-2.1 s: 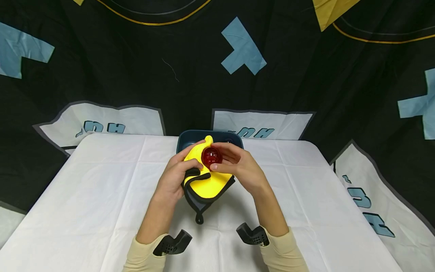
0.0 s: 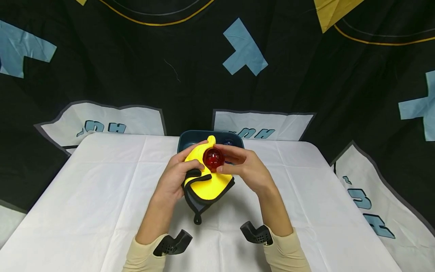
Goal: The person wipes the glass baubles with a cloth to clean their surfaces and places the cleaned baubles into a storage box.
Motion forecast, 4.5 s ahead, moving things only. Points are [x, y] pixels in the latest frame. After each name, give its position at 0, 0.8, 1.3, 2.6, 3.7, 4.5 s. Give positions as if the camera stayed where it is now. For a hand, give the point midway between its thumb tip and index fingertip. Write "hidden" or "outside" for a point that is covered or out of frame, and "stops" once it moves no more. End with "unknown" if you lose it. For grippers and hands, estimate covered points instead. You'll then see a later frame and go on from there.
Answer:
yellow cloth with dark trim: [205, 178] [205, 177] [202, 175] [183, 166] stops
red glass bauble: [214, 159] [215, 159] [217, 157] [217, 131] [214, 142] [213, 147]
left hand: [205, 153] [206, 153] [202, 151] [177, 144] stops
right hand: [217, 157] [216, 156] [220, 152] [219, 127] [214, 139] [213, 143]

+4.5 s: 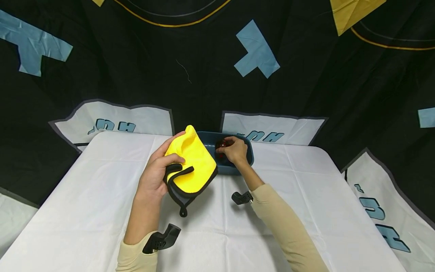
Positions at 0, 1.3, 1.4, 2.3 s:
yellow cloth with dark trim: [190, 168] [187, 167] [187, 168] [139, 168]
left hand: [184, 145] [182, 144] [182, 145] [149, 145]
right hand: [222, 145] [226, 143] [226, 142] [238, 139]

